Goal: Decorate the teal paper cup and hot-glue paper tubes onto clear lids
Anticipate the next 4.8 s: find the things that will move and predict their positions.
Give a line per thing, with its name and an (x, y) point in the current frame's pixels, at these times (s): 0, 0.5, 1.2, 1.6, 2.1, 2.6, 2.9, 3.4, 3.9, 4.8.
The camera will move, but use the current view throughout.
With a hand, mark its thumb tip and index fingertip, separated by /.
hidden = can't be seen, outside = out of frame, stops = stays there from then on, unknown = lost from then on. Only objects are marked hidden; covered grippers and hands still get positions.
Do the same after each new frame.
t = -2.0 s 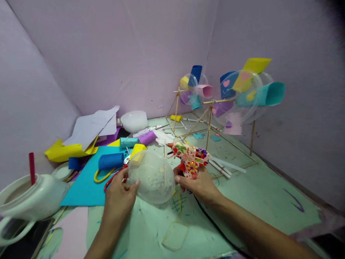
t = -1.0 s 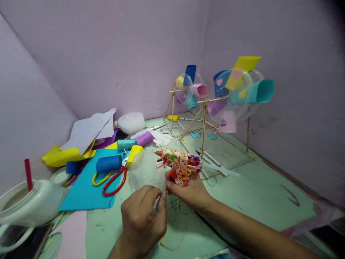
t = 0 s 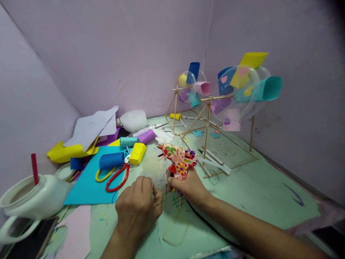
floral hot glue gun: (179, 160) (178, 161) (176, 164) (188, 156) (181, 154) (183, 153) (186, 154) (172, 173) (169, 175) (164, 190)
clear plastic lid: (153, 171) (152, 174) (150, 174) (113, 170) (129, 164) (144, 168) (150, 178) (139, 171) (142, 172) (142, 175)
clear plastic lid: (154, 173) (153, 175) (151, 177) (162, 176) (158, 162) stops
left hand: (151, 184)/(151, 190) (160, 186)/(159, 197) (156, 187)/(159, 198) (131, 181)/(133, 199) (122, 172)/(124, 182) (132, 169)/(131, 176) (142, 178)/(142, 179) (137, 178)/(134, 176) (140, 180)/(138, 179) (139, 180)/(138, 180)
right hand: (170, 180)/(169, 177) (170, 180)/(167, 177) (168, 181)/(166, 182) (176, 170)/(173, 167) (169, 166)/(170, 165) (172, 165)/(173, 162) (169, 169)/(169, 166) (167, 184)/(158, 171) (165, 187)/(156, 174) (168, 190)/(166, 185)

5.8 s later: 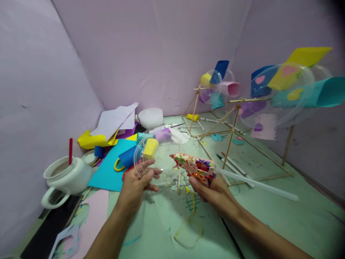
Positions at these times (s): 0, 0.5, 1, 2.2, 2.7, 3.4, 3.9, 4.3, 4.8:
floral hot glue gun: (190, 170) (190, 172) (190, 167) (196, 167) (194, 166) (220, 152) (205, 152) (202, 147) (200, 157)
clear plastic lid: (160, 158) (162, 161) (165, 158) (147, 154) (158, 156) (136, 156) (130, 167) stops
clear plastic lid: (175, 160) (175, 160) (175, 160) (175, 160) (175, 160) (175, 160) (175, 160) (171, 157) (160, 152)
left hand: (158, 170)/(154, 162) (159, 173)/(158, 169) (158, 179)/(166, 173) (151, 166)/(149, 163) (158, 169)/(154, 168) (137, 163)/(128, 157) (133, 162)/(126, 151) (166, 176)/(166, 161) (155, 159)/(153, 162)

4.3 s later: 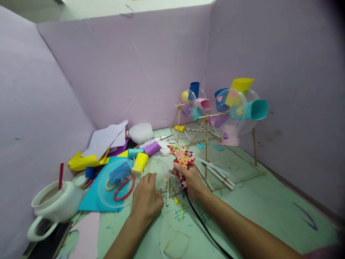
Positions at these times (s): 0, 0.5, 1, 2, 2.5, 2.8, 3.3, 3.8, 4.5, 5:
floral hot glue gun: (183, 158) (181, 168) (176, 178) (174, 178) (169, 184) (167, 192) (172, 181) (170, 187) (167, 195) (170, 187)
clear plastic lid: (158, 170) (145, 168) (151, 172) (151, 178) (149, 178) (149, 178) (149, 187) (150, 177) stops
left hand: (156, 190)/(156, 174) (142, 175)/(142, 177) (146, 181)/(147, 182) (145, 191)/(150, 183) (151, 186)/(145, 178) (152, 182)/(147, 178) (150, 191)/(151, 185) (148, 186)/(146, 180) (150, 183)/(145, 179) (152, 189)/(149, 182)
right hand: (173, 164)/(176, 171) (174, 179)/(180, 191) (171, 186)/(166, 175) (167, 190)/(171, 199) (168, 194)/(167, 189) (170, 198)/(170, 192) (168, 193)/(174, 198) (168, 198)/(167, 195) (172, 198)/(170, 194) (168, 197)/(164, 190)

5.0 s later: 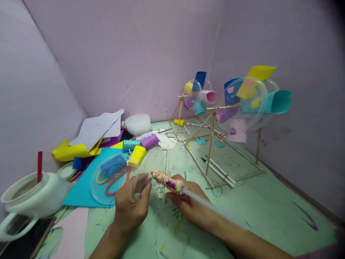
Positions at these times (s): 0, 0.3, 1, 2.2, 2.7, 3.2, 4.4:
floral hot glue gun: (169, 183) (168, 186) (176, 179) (170, 189) (173, 172) (175, 158) (231, 160)
clear plastic lid: (149, 175) (150, 176) (144, 170) (148, 173) (144, 172) (127, 168) (133, 169)
left hand: (149, 184)/(147, 177) (151, 180)/(146, 174) (143, 173)/(137, 169) (150, 183)/(147, 177) (141, 175)/(135, 169) (126, 172)/(119, 167) (137, 171)/(128, 168)
right hand: (167, 194)/(162, 186) (170, 196)/(166, 188) (170, 189)/(162, 173) (172, 192)/(170, 188) unknown

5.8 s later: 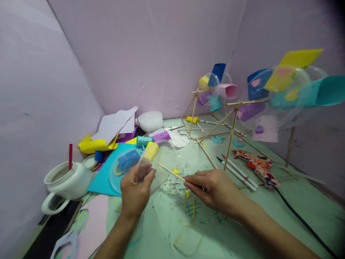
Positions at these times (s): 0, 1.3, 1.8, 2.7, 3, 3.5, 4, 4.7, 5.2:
floral hot glue gun: (258, 165) (258, 165) (258, 165) (258, 165) (256, 158) (260, 160) (233, 181) (187, 180) (187, 177)
clear plastic lid: (155, 166) (138, 158) (152, 161) (135, 159) (141, 163) (150, 168) (154, 173) (158, 167) (168, 171)
wooden stick: (177, 176) (161, 168) (160, 165) (174, 152) (167, 165) stops
left hand: (155, 170)/(151, 167) (136, 167)/(135, 163) (146, 170)/(146, 167) (131, 163)/(126, 162) (142, 166)/(136, 164) (151, 169)/(145, 167) (153, 171)/(148, 170) (157, 176)/(155, 176) (159, 184)/(164, 183)
right hand: (186, 184)/(184, 190) (187, 180)/(189, 191) (188, 177)/(190, 192) (185, 169)/(190, 166) (252, 162)/(253, 171) (262, 166)/(272, 174) (248, 199)/(242, 211) (190, 190)/(181, 181) (190, 189)/(187, 190)

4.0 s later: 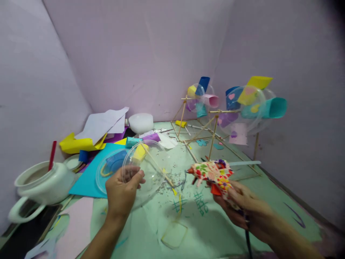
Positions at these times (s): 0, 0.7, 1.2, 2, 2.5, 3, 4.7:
floral hot glue gun: (212, 175) (176, 176) (176, 173) (173, 179) (171, 179) (173, 175) (190, 165)
clear plastic lid: (144, 171) (148, 166) (158, 169) (150, 169) (151, 169) (153, 166) (153, 166)
left hand: (144, 170)/(139, 169) (147, 174)/(145, 175) (149, 182)/(154, 181) (147, 177)/(146, 177) (149, 178)/(150, 179) (148, 181)/(152, 180) (151, 166)/(146, 162)
right hand: (223, 189)/(219, 201) (178, 187)/(169, 179) (177, 185)/(174, 188) (176, 189)/(166, 178) (174, 190)/(168, 183) (173, 191)/(173, 199) (186, 179)/(184, 182)

